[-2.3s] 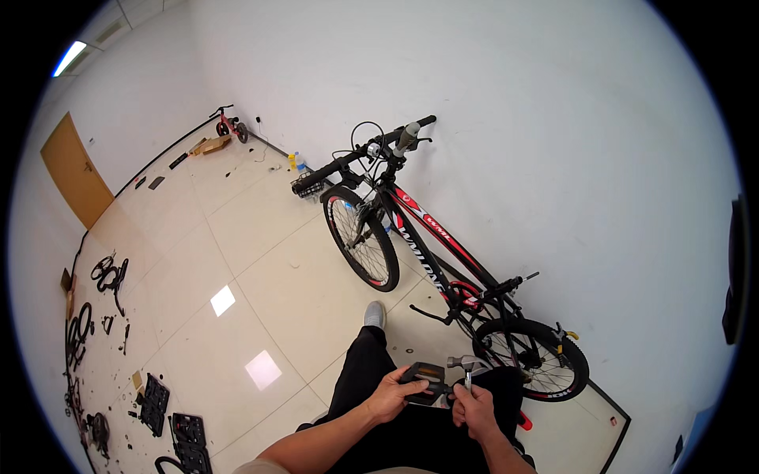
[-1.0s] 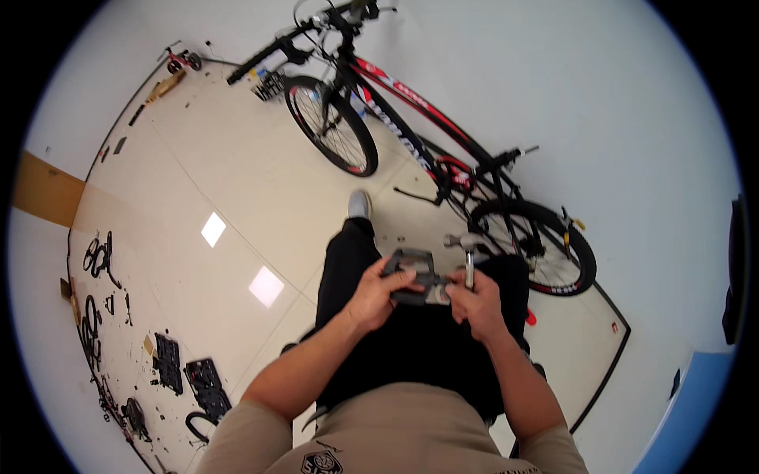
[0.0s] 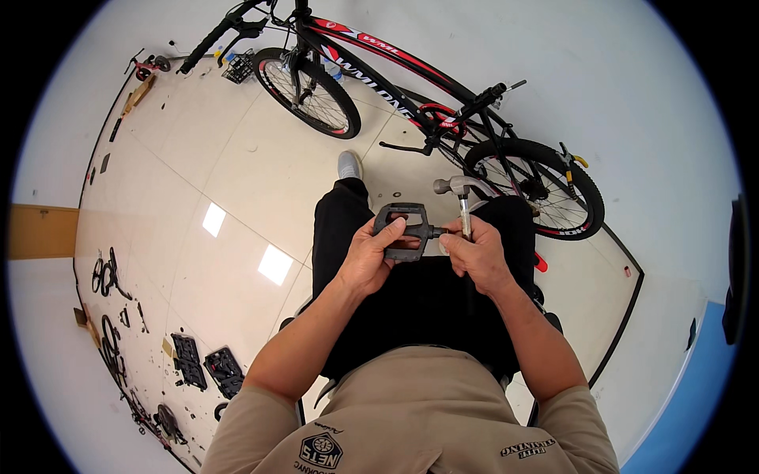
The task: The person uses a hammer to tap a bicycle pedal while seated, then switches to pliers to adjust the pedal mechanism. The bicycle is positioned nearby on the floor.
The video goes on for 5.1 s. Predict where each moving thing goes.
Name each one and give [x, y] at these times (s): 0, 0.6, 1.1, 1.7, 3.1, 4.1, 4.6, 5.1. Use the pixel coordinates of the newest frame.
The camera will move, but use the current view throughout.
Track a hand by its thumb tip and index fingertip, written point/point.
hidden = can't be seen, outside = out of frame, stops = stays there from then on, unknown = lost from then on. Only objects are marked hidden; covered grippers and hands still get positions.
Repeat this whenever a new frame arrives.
black bicycle pedal: [402, 231] [403, 231] [399, 227] [402, 234] [400, 229] [362, 171] [362, 143] [380, 144]
claw hammer with black grip: [466, 225] [462, 227] [468, 220] [458, 228] [465, 226] [435, 218] [428, 233] hidden
left hand: [399, 219]/[406, 214] [399, 218]/[405, 217] [394, 215]/[402, 212] [404, 230]/[404, 219] [404, 226]/[397, 222] [355, 166]/[356, 167] [359, 140]/[362, 142] [388, 142]/[388, 144]
right hand: [444, 233]/[444, 235] [444, 230]/[445, 241] [455, 220]/[449, 232] [437, 240]/[440, 242] [457, 232]/[450, 227] [435, 228]/[436, 232] [421, 245]/[422, 245] [415, 225]/[417, 232]

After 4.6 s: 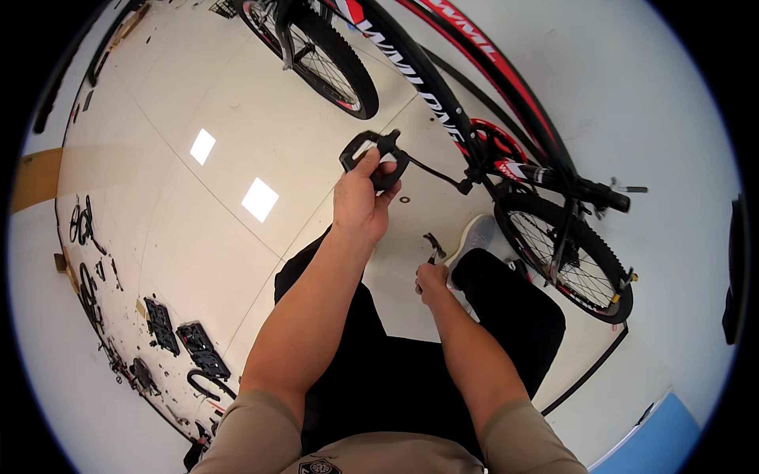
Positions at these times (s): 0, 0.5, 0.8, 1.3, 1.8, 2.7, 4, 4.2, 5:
black bicycle pedal: [374, 159] [402, 170] [335, 259] [288, 290] [341, 241] [340, 262] hidden hidden [341, 275]
left hand: [370, 154]/[375, 156] [416, 176]/[414, 172] [356, 277]/[357, 259] [309, 308]/[306, 292] [356, 262]/[349, 240] [350, 276]/[356, 282] [366, 297]/[367, 303] [367, 287]/[372, 294] [354, 292]/[361, 282]
right hand: [420, 269]/[422, 270] [418, 236]/[418, 242] [449, 241]/[452, 244] [478, 233]/[481, 235] [481, 231]/[487, 238] [483, 226]/[489, 231] [465, 225]/[471, 227] [463, 224]/[469, 226] [459, 230]/[464, 228]

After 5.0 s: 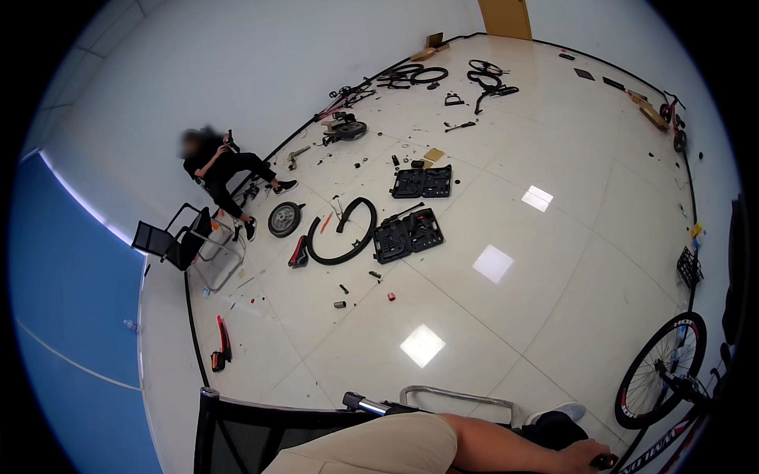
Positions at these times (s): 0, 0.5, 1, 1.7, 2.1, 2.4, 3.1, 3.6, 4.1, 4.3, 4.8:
black bicycle pedal: [604, 461] [608, 420] [610, 406] [606, 409] [613, 419] [615, 416] [602, 411] [607, 411] [603, 426] [604, 432] [609, 427]
left hand: [599, 470]/[596, 468] [613, 417]/[608, 424] [617, 390]/[617, 399] [612, 406]/[611, 408] [618, 415]/[622, 412] [620, 413]/[625, 410] [610, 407]/[611, 405] [617, 393]/[618, 402] [619, 403]/[615, 418] [618, 416]/[613, 422] [618, 414]/[617, 417]

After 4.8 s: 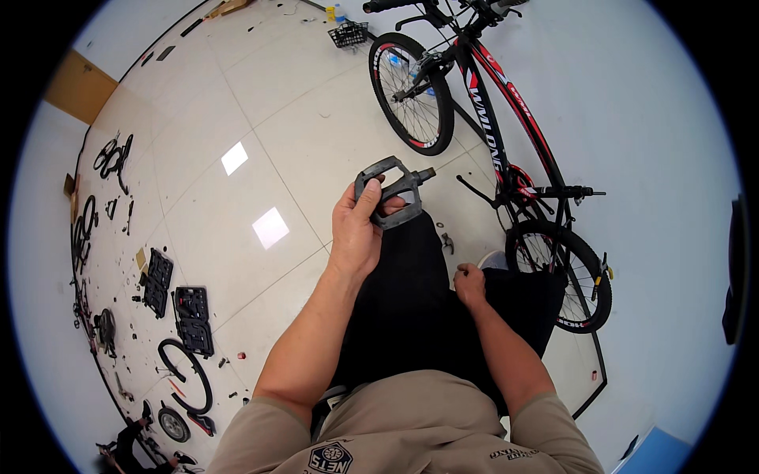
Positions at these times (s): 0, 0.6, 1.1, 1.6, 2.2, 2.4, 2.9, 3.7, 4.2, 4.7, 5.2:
black bicycle pedal: [390, 192] [353, 197] [351, 203] [353, 209] [341, 213] [344, 213] [336, 209] [391, 209] [427, 185] [424, 190] [421, 194]
left hand: [373, 180]/[383, 178] [349, 189]/[374, 184] [343, 187]/[375, 181] [346, 186]/[374, 183] [335, 183]/[365, 184] [339, 184]/[369, 184] [329, 182]/[357, 185] [372, 200]/[391, 192] [423, 167]/[434, 170] [418, 178]/[430, 176] [413, 179]/[428, 179]
right hand: [459, 271]/[459, 267] [460, 272]/[460, 267] [462, 271]/[463, 266] [462, 271]/[462, 265] [457, 271]/[458, 267] [457, 271]/[458, 266] [455, 263]/[454, 263] [482, 310]/[467, 308] [487, 311]/[475, 303] stops

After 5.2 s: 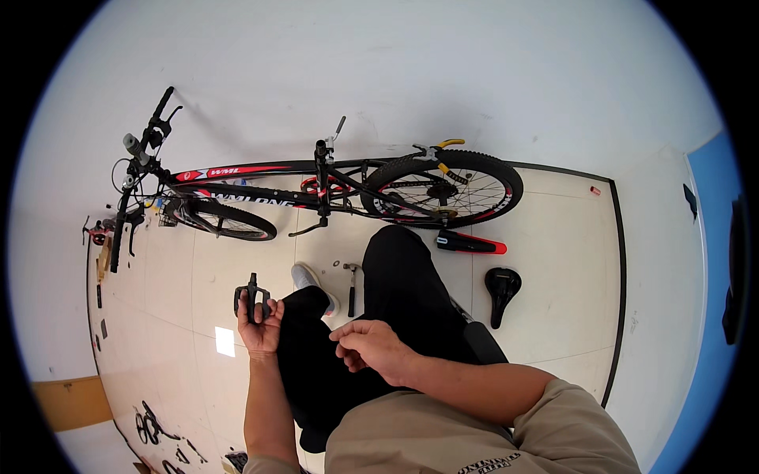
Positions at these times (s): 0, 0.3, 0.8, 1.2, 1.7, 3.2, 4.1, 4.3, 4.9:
yellow and black pliers: [438, 153] [438, 153] [438, 153] [438, 153] [438, 153] [438, 153] [452, 155] [453, 153] [469, 144]
right hand: [343, 341]/[333, 342] [346, 340]/[335, 340] [349, 338]/[338, 338] [345, 339]/[335, 340] [344, 338]/[334, 340] [358, 313]/[346, 318] [464, 182]/[484, 175] [458, 173]/[475, 172] [470, 165]/[468, 149]

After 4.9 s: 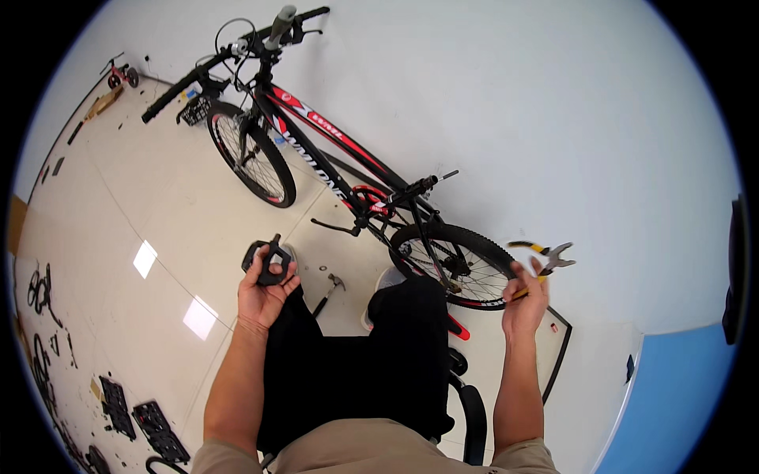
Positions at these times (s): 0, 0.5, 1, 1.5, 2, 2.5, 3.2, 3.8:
black bicycle pedal: [268, 261] [309, 294] [334, 320] [226, 288] [224, 289] [254, 294] [255, 277] [252, 297]
yellow and black pliers: [542, 262] [393, 283] [384, 297] [442, 242] [449, 209] [446, 231] [357, 299] [366, 291]
left hand: [257, 256]/[269, 246] [319, 296]/[323, 286] [348, 339]/[350, 319] [249, 292]/[244, 278] [242, 291]/[239, 279] [268, 318]/[267, 282] [233, 266]/[259, 262] [224, 287]/[259, 278]
right hand: [528, 273]/[529, 260] [384, 314]/[376, 302] [372, 316]/[367, 310] [428, 255]/[422, 252] [432, 219]/[428, 213] [429, 251]/[431, 240] [359, 320]/[352, 312] [376, 322]/[368, 316]

